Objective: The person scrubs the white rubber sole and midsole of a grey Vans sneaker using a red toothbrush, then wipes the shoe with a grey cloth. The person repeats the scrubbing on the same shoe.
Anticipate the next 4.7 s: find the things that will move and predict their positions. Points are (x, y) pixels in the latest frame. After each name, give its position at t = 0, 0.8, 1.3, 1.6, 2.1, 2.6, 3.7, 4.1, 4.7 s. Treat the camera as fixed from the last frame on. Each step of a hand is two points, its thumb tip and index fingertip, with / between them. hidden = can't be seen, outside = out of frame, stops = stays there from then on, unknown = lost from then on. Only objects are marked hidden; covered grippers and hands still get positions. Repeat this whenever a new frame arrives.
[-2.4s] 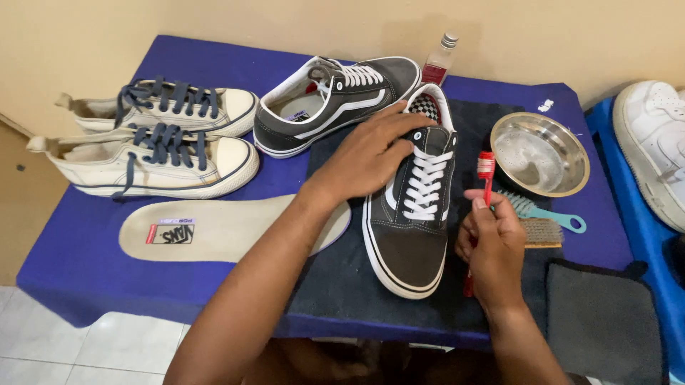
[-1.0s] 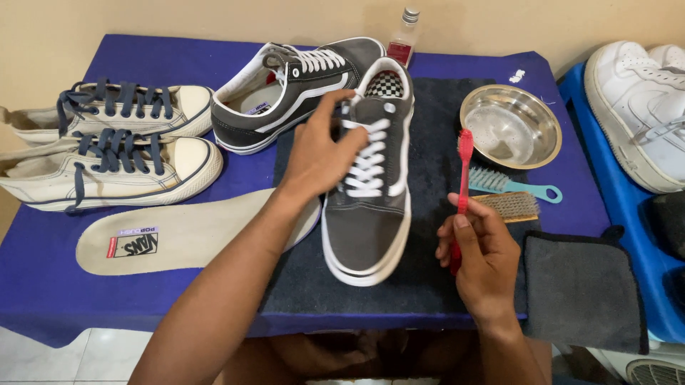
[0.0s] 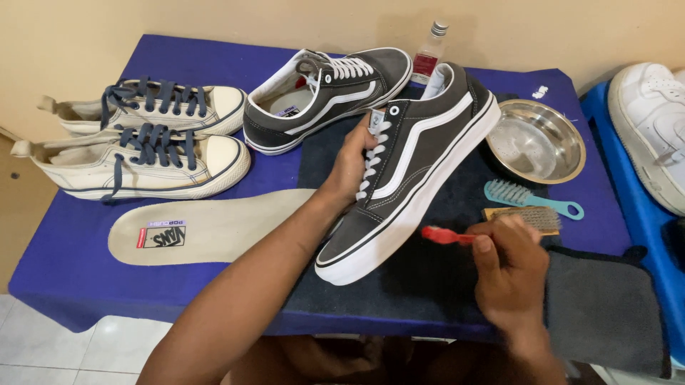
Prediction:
grey Vans sneaker: (412, 171) (415, 174) (420, 172) (412, 172) (408, 175) (427, 188) (437, 184) (418, 169) (419, 166)
red toothbrush: (476, 240) (494, 220) (497, 214) (450, 246) (469, 271) (504, 290) (499, 287) (497, 288) (482, 274)
left hand: (374, 139)/(397, 116) (378, 144)/(403, 119) (376, 145)/(378, 144) (374, 142)/(396, 117) (377, 136)/(390, 111) (428, 159)/(413, 110) (475, 250)/(429, 125) (452, 203)/(382, 92) (455, 201)/(383, 91)
right hand: (481, 236)/(467, 244) (478, 210)/(492, 229) (487, 203)/(495, 221) (450, 254)/(441, 245) (435, 276)/(472, 274) (495, 293)/(507, 293) (496, 291)/(501, 295) (476, 292)/(499, 285) (426, 275)/(478, 273)

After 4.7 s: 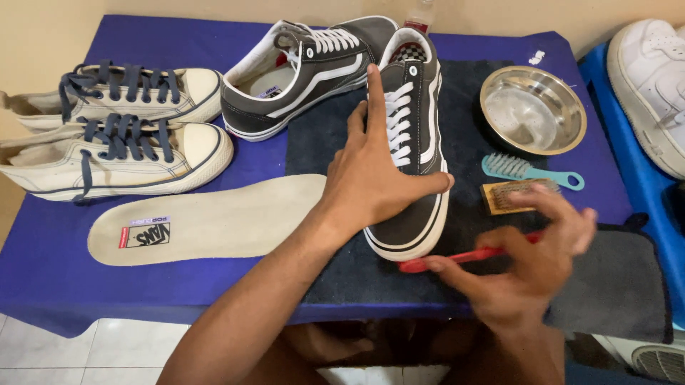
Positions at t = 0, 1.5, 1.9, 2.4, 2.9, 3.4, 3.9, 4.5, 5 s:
grey Vans sneaker: (411, 144) (417, 150) (418, 153) (417, 151) (417, 152) (418, 156) (415, 155) (416, 139) (443, 136)
red toothbrush: (482, 253) (496, 261) (472, 268) (509, 258) (492, 258) (477, 267) (521, 255) (490, 240) (528, 219)
left hand: (451, 179)/(368, 63) (452, 191)/(385, 67) (453, 191)/(389, 68) (453, 189)/(384, 67) (454, 191)/(387, 68) (451, 196)/(395, 70) (446, 184)/(380, 79) (444, 147)/(368, 73) (394, 115)/(425, 126)
right hand: (424, 259)/(478, 253) (424, 251)/(496, 256) (406, 259)/(473, 272) (456, 247)/(507, 270) (429, 258)/(491, 254) (410, 259)/(477, 253) (518, 250)/(514, 255) (404, 254)/(480, 233) (441, 229)/(495, 226)

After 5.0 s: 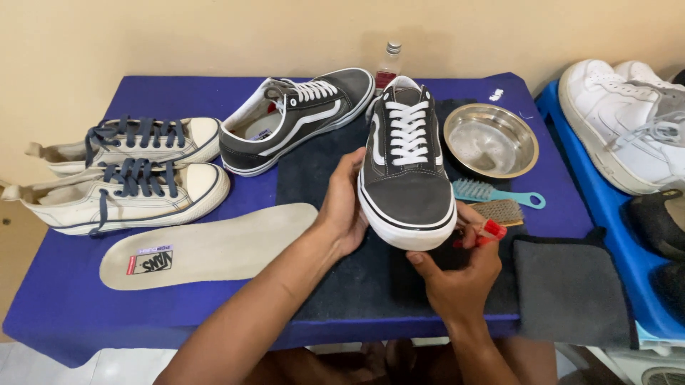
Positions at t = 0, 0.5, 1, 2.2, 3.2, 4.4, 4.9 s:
grey Vans sneaker: (407, 166) (399, 163) (395, 159) (347, 116) (305, 120) (322, 127) (313, 122)
red toothbrush: (484, 234) (464, 232) (454, 253) (486, 200) (465, 188) (480, 195) (468, 184)
left hand: (364, 150)/(391, 158) (354, 144)/(393, 146) (346, 139)/(391, 132) (355, 155)/(340, 114) (370, 162)/(347, 121) (381, 167)/(361, 125) (367, 164)/(349, 127)
right hand: (410, 247)/(457, 242) (411, 250)/(453, 250) (439, 254)/(452, 258) (471, 209)/(480, 187) (463, 190)/(455, 195) (461, 192)/(477, 200) (442, 169)/(462, 186)

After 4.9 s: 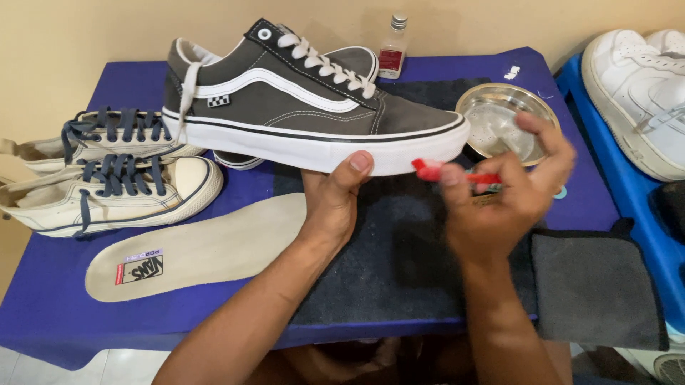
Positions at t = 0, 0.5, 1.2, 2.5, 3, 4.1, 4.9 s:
grey Vans sneaker: (305, 109) (306, 110) (303, 111) (322, 116) (314, 112) (301, 113) (303, 106)
red toothbrush: (482, 178) (509, 178) (484, 186) (511, 193) (497, 195) (478, 195) (492, 161)
left hand: (365, 155)/(346, 113) (369, 158)/(348, 109) (353, 159)/(341, 117) (337, 164)/(342, 116) (345, 165)/(343, 120) (390, 189)/(368, 137) (332, 143)/(332, 109)
right hand: (452, 161)/(473, 179) (479, 155)/(502, 181) (432, 164)/(486, 188) (472, 178)/(497, 194) (458, 175)/(495, 198) (430, 179)/(472, 202) (497, 169)/(487, 191)

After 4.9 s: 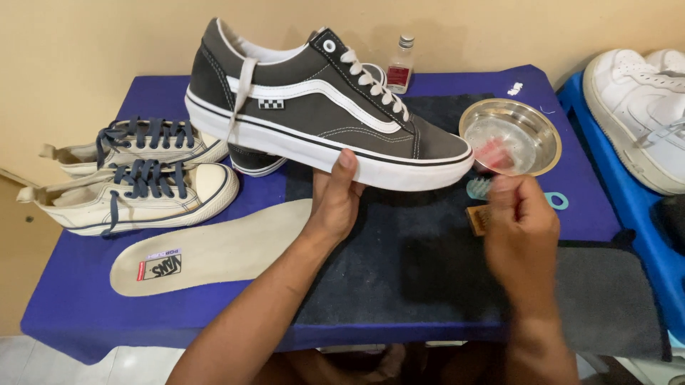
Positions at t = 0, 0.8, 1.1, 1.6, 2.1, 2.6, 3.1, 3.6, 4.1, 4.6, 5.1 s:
grey Vans sneaker: (321, 118) (331, 126) (338, 127) (331, 126) (330, 133) (331, 131) (346, 120) stops
red toothbrush: (499, 171) (504, 169) (547, 155) (551, 170) (505, 211) (479, 203) (469, 189) (478, 186) (475, 195) (479, 186) (491, 189)
left hand: (348, 152)/(347, 121) (341, 160)/(333, 129) (347, 156)/(342, 124) (352, 156)/(351, 122) (379, 170)/(365, 138) (395, 166)/(382, 150) (397, 169)/(345, 135) (397, 167)/(354, 126) (395, 166)/(362, 130) stops
right hand: (503, 179)/(494, 200) (512, 173)/(503, 172) (553, 169)/(549, 153) (553, 186)/(558, 162) (514, 213)/(500, 208) (426, 203)/(464, 205) (417, 202)/(453, 197) (430, 192)/(463, 194) (421, 208)/(460, 209) (415, 221)/(457, 208) (433, 223)/(473, 209)

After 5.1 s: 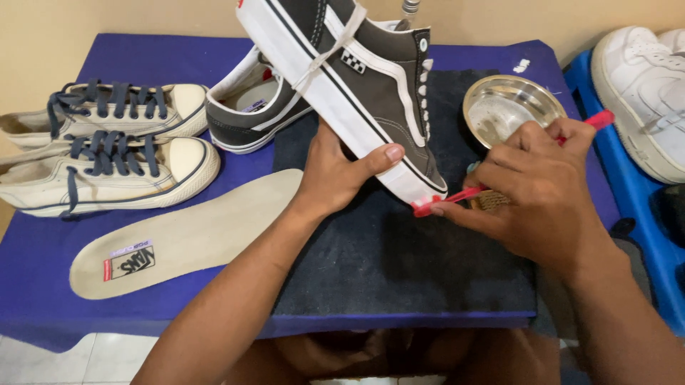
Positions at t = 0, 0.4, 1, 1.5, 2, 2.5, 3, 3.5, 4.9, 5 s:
grey Vans sneaker: (346, 88) (344, 90) (347, 90) (345, 85) (347, 85) (344, 87) (363, 85) (410, 123) (418, 161) (420, 162)
red toothbrush: (498, 174) (495, 177) (503, 152) (496, 169) (500, 174) (499, 146) (482, 177) (490, 225) (451, 208) (482, 166)
left hand: (394, 149)/(363, 103) (394, 150)/(368, 107) (396, 155)/(371, 112) (393, 149)/(368, 107) (393, 149)/(361, 102) (395, 151)/(369, 109) (384, 140)/(361, 106) (399, 114)/(388, 112) (416, 140)/(412, 149) (415, 141)/(411, 146)
right hand: (432, 210)/(477, 195) (428, 213)/(479, 200) (412, 170)/(479, 169) (422, 209)/(470, 189) (434, 204)/(480, 197) (413, 182)/(466, 164) (423, 212)/(464, 191) (453, 247)/(481, 233) (397, 281)/(428, 248) (415, 223)/(461, 184)

